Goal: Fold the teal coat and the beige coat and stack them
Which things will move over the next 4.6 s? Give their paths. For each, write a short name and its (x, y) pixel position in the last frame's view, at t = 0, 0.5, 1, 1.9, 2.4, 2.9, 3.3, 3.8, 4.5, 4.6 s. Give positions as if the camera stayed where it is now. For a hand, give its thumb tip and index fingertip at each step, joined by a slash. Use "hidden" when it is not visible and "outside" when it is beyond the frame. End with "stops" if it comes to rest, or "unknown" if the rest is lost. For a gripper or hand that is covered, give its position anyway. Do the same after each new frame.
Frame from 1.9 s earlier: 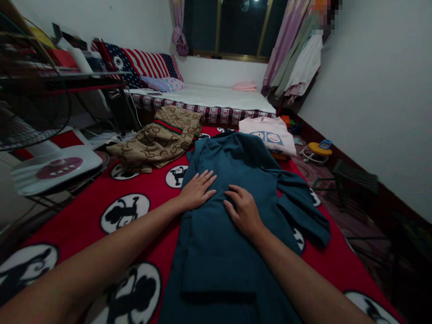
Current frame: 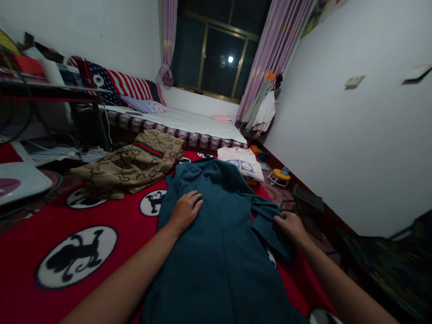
teal coat: (219, 243) (216, 261) (210, 277) (209, 267) (197, 265) (188, 234) (189, 225) (191, 239) (195, 266) (196, 270)
left hand: (202, 201)/(203, 196) (222, 242)/(217, 240) (210, 218)/(212, 204) (198, 201)/(205, 192) (182, 154)/(187, 155) (171, 180)/(177, 174) (211, 177)/(207, 159) unknown
right hand: (276, 217)/(279, 221) (209, 203)/(203, 191) (289, 317)/(275, 279) (286, 322)/(275, 287) outside/(244, 295) (181, 262)/(183, 230) (187, 256)/(185, 232) (194, 246)/(191, 233) (198, 243)/(193, 235) (202, 243)/(196, 237)

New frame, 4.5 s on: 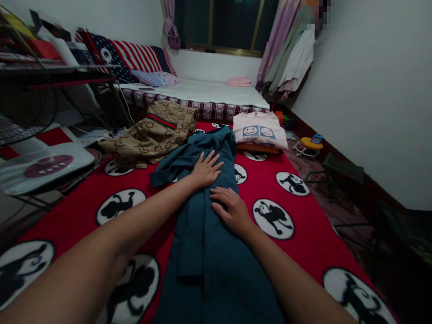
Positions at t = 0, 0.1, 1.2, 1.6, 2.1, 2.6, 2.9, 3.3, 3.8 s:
teal coat: (213, 223) (213, 226) (214, 207) (211, 202) (208, 203) (208, 207) stops
left hand: (220, 172)/(224, 163) (220, 181)/(225, 170) (221, 155)/(222, 152) (218, 173)/(222, 163) (171, 179)/(167, 161) (165, 160)/(160, 163) (213, 216)/(216, 215) (221, 234)/(212, 221) (207, 248)/(199, 270)
right hand: (213, 204)/(209, 198) (216, 205)/(211, 200) (237, 208)/(236, 210) (225, 189)/(225, 175) (220, 179)/(216, 175) (228, 158)/(226, 160) (244, 155)/(232, 162) (218, 187)/(223, 186) unknown

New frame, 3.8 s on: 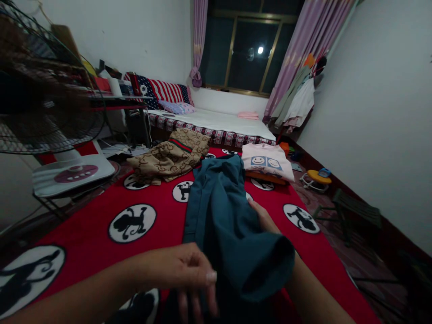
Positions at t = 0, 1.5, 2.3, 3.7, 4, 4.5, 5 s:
teal coat: (223, 234) (221, 215) (220, 211) (223, 250) (220, 259) (217, 259) (217, 245)
left hand: (220, 273)/(208, 299) (241, 208)/(237, 190) (242, 212)/(239, 193) (219, 188)/(225, 188) (215, 196)/(223, 196) (196, 279)/(204, 291) (177, 238)/(205, 238)

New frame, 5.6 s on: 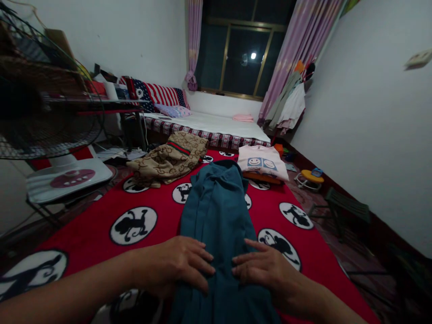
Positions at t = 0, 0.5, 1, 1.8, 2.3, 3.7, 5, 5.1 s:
teal coat: (217, 238) (223, 194) (221, 214) (221, 208) (221, 212) (222, 211) (219, 211) (218, 211)
left hand: (185, 294)/(210, 300) (209, 189)/(207, 190) (197, 229)/(190, 207) (204, 173)/(202, 171) (223, 187)/(225, 179) (223, 183)/(217, 175) (223, 202)/(224, 192) (223, 202)/(224, 192)
right hand: (253, 291)/(235, 292) (247, 188)/(239, 193) (243, 224)/(244, 216) (254, 175)/(253, 176) (224, 184)/(223, 176) (228, 183)/(230, 178) (225, 193)/(226, 184) (225, 194)/(225, 184)

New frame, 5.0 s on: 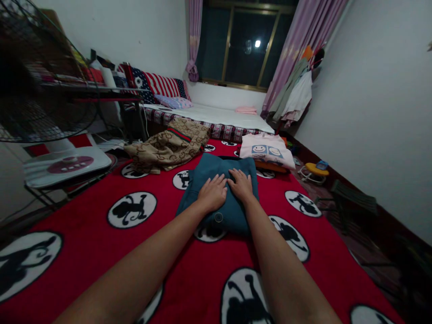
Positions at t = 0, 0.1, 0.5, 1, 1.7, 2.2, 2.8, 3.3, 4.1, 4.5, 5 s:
teal coat: (221, 198) (221, 198) (221, 196) (218, 195) (220, 194) (222, 192) (221, 192) (220, 193) (221, 196) (222, 196) (226, 187)
left hand: (226, 188)/(227, 179) (226, 188)/(226, 179) (227, 183)/(227, 173) (205, 162)/(200, 158) (206, 166)/(192, 172) (200, 194)/(195, 197) (200, 189)/(192, 184) (201, 188)/(199, 179) (193, 188)/(183, 190) (195, 200)/(192, 202) (228, 214)/(225, 201)
right hand: (228, 179)/(229, 171) (228, 181)/(228, 171) (232, 168)/(228, 165) (227, 180)/(228, 172) (227, 180)/(228, 172) (227, 180)/(228, 172) (227, 180)/(228, 172) (226, 180)/(227, 173) (241, 177)/(246, 171) (237, 176)/(241, 175) (196, 178)/(210, 174)

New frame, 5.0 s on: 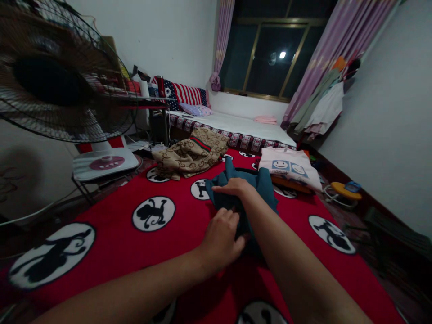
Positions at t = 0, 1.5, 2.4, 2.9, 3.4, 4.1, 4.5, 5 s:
teal coat: (244, 202) (241, 226) (246, 234) (243, 232) (245, 237) (245, 240) (248, 233) (253, 242)
left hand: (246, 234)/(243, 218) (276, 312)/(290, 303) (214, 187)/(209, 181) (220, 171)/(214, 166) (223, 176)/(218, 169) (238, 185)/(238, 175) (231, 177)/(228, 171) (258, 200)/(252, 206)
right hand: (214, 189)/(228, 186) (278, 204)/(287, 192) (281, 192)/(280, 181) (225, 209)/(218, 199) (274, 180)/(265, 187) (259, 193)/(264, 181) (281, 188)/(281, 188) (280, 186)/(276, 181)

